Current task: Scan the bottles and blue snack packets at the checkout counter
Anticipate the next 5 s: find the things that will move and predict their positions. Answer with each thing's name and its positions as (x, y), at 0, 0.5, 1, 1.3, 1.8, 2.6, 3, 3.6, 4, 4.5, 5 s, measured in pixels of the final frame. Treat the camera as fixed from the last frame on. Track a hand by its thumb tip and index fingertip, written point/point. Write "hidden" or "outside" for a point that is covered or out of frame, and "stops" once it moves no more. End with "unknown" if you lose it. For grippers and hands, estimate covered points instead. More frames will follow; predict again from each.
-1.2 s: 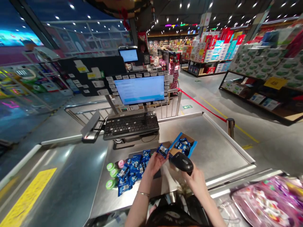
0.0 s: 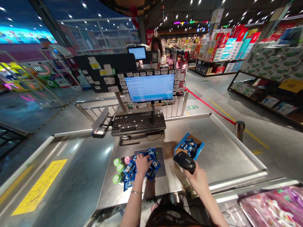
black handheld barcode scanner: (185, 162) (209, 162) (217, 166) (212, 164) (193, 163) (182, 167) (182, 167) (182, 167) (186, 166) (217, 167) (225, 166)
blue snack packet: hidden hidden (189, 146) (187, 145) (171, 153) (163, 155) (163, 156) (157, 154) (151, 156) hidden hidden
left hand: (151, 160)/(150, 156) (193, 152)/(192, 149) (198, 146)/(197, 145) (195, 151)/(192, 146) (170, 151)/(171, 149) (160, 153)/(163, 151) (160, 153)/(163, 152) (158, 156)/(157, 151) (154, 160)/(152, 154) (193, 146)/(194, 140) (194, 142)/(193, 138)
right hand: (187, 168)/(186, 162) (208, 167)/(210, 161) (217, 172)/(217, 166) (213, 170)/(213, 165) (194, 168)/(194, 161) (184, 173)/(183, 167) (185, 174)/(183, 167) (185, 174)/(184, 166) (189, 172)/(187, 165) (220, 174)/(217, 167) (228, 173)/(225, 167)

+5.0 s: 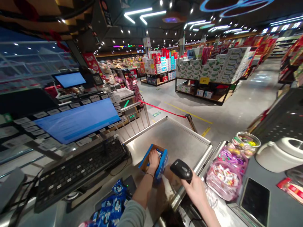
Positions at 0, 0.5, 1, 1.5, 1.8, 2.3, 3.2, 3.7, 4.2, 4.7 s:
black handheld barcode scanner: (181, 170) (167, 177) (155, 188) (155, 190) (155, 190) (170, 178) (164, 183) (160, 189) stops
blue snack packet: (158, 155) (149, 171) (137, 183) (133, 186) (127, 196) hidden hidden hidden hidden hidden
blue snack packet: hidden hidden hidden hidden hidden (156, 163) (146, 176) (143, 182) (141, 184) (133, 188)
left hand: (160, 155)/(159, 151) (150, 174)/(146, 166) (139, 187)/(134, 179) (135, 191)/(128, 186) (133, 196)/(127, 192) (153, 165)/(154, 161) (148, 178)/(143, 170) (143, 186)/(140, 177) (142, 187)/(139, 177) (136, 192)/(132, 187)
right hand: (185, 176)/(182, 171) (168, 182)/(168, 174) (157, 195)/(156, 184) (157, 199)/(156, 186) (157, 199)/(156, 185) (172, 186)/(172, 175) (166, 191)/(165, 181) (164, 197)/(161, 185) stops

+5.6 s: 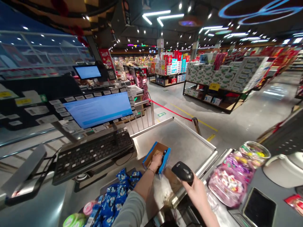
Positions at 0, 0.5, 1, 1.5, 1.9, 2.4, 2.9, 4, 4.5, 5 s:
black handheld barcode scanner: (183, 172) (176, 173) (164, 179) (164, 179) (160, 180) (156, 182) (165, 179) (151, 178) (146, 181) (144, 185)
blue snack packet: (160, 159) (158, 161) (154, 164) (148, 169) (146, 169) (129, 178) hidden hidden hidden hidden
blue snack packet: hidden hidden (159, 158) (159, 158) (159, 158) (159, 158) (158, 157) (141, 166) (137, 171) (135, 174)
right hand: (186, 179)/(184, 171) (179, 180)/(177, 173) (169, 186)/(166, 176) (168, 186)/(165, 177) (164, 188)/(162, 178) (159, 188)/(160, 179) (167, 186)/(168, 179) (153, 184)/(155, 176) (149, 188)/(152, 178) (148, 192)/(149, 181)

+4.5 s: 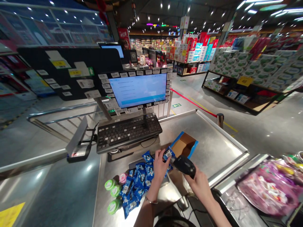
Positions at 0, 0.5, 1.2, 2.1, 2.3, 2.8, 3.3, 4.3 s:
black handheld barcode scanner: (185, 166) (184, 169) (184, 172) (184, 173) (186, 173) (197, 164) (197, 163) (195, 162)
blue snack packet: (168, 154) (167, 156) (167, 159) (160, 163) (155, 165) (153, 166) hidden hidden
bunch of blue snack packets: hidden hidden hidden hidden hidden hidden (156, 172) (158, 188)
left hand: (169, 157)/(166, 150) (168, 159)/(164, 152) (168, 163)/(165, 155) (161, 165)/(158, 159) (156, 167)/(152, 163) (156, 168)/(150, 165) (165, 179)/(163, 174) (156, 191)/(156, 185)
right hand: (188, 173)/(187, 164) (187, 176)/(186, 166) (189, 181)/(186, 169) (187, 181)/(185, 171) (188, 181)/(187, 171) (196, 169)/(198, 167) unknown

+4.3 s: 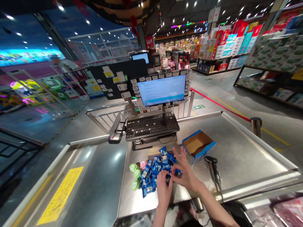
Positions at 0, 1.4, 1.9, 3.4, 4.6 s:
bunch of blue snack packets: (171, 175) (171, 172) (168, 171) (204, 149) (206, 150)
left hand: (170, 178)/(170, 173) (174, 176)/(167, 166) (174, 179)/(164, 164) (207, 150)/(205, 145) (176, 169)/(174, 163)
right hand: (174, 172)/(174, 175) (176, 173)/(170, 159) (172, 180)/(164, 162) (205, 146)/(200, 141) (181, 165)/(178, 156)

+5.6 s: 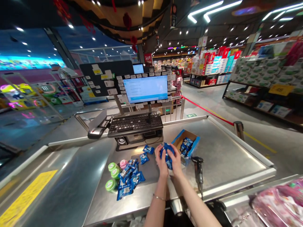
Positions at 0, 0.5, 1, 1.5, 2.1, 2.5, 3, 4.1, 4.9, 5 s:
bunch of blue snack packets: (168, 156) (182, 146) (185, 148) (185, 148) (185, 148) (185, 148) (185, 148) hidden hidden hidden
bunch of blue snack packets: (130, 178) (130, 178) (132, 179) (132, 177) (134, 176) (138, 172) (157, 159) (185, 146) stops
small bunch of blue snack packets: hidden hidden hidden hidden hidden hidden (130, 170) (133, 168) (133, 170) (142, 161)
left hand: (163, 151)/(163, 147) (175, 133)/(178, 130) (137, 166)/(134, 162) (141, 174)/(136, 166) (135, 175)/(127, 175) (135, 173)/(134, 170) (152, 159)/(152, 157) (125, 165)/(121, 164) (125, 172)/(119, 168) (126, 172)/(121, 170)
right hand: (169, 151)/(170, 144) (190, 137)/(191, 131) (150, 155)/(147, 149) (150, 166)/(149, 159) (130, 166)/(131, 157) (137, 171)/(138, 160) (156, 155)/(160, 148) (144, 162)/(142, 156) (135, 172)/(133, 166) (143, 163)/(142, 156)

